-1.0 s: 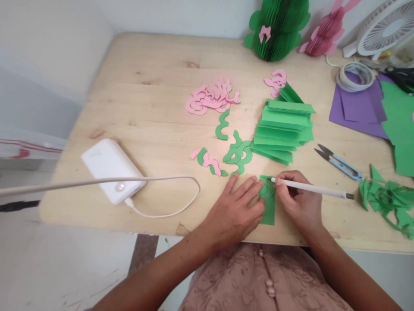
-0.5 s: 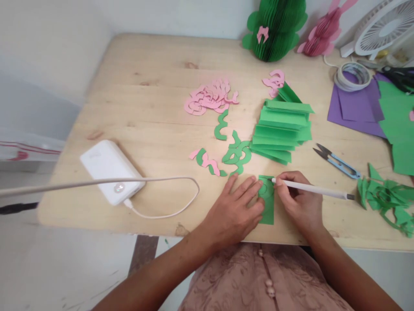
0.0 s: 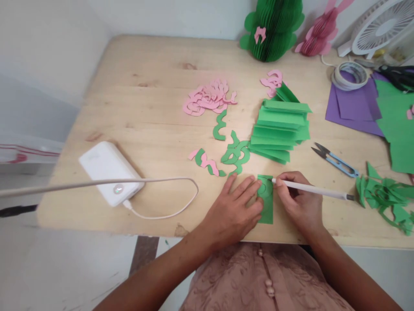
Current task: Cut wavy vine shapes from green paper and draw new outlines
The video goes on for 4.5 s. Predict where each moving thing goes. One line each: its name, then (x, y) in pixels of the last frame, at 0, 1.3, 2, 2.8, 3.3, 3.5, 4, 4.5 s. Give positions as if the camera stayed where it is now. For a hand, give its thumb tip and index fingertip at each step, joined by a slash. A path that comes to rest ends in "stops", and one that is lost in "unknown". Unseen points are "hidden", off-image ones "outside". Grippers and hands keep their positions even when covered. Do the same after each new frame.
white pen with dark tip: (311, 188) (312, 191) (313, 192) (315, 196) (316, 197) (316, 197) (317, 199) (318, 201)
left hand: (260, 216)/(259, 205) (261, 215)/(267, 198) (261, 216)/(267, 198) unknown
right hand: (279, 181)/(277, 184) (279, 181)/(277, 184) (279, 183)/(278, 186) (281, 185)/(280, 189) (281, 186)/(280, 189) (282, 187)/(281, 190) stops

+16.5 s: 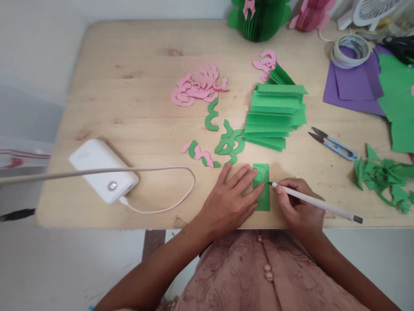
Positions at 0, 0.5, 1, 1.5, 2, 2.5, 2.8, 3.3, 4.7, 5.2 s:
white pen with dark tip: (315, 201) (315, 202) (315, 201) (318, 200) (316, 196) (315, 196) (315, 196) (324, 196) (311, 207) (309, 207)
right hand: (278, 187)/(279, 190) (278, 185)/(279, 187) (278, 184)/(279, 186) (281, 184)/(281, 183) (281, 183)/(281, 183) (280, 182)/(279, 182) (280, 182)/(279, 183) (285, 182)/(285, 186) (275, 193)/(275, 193) (274, 192)/(274, 193)

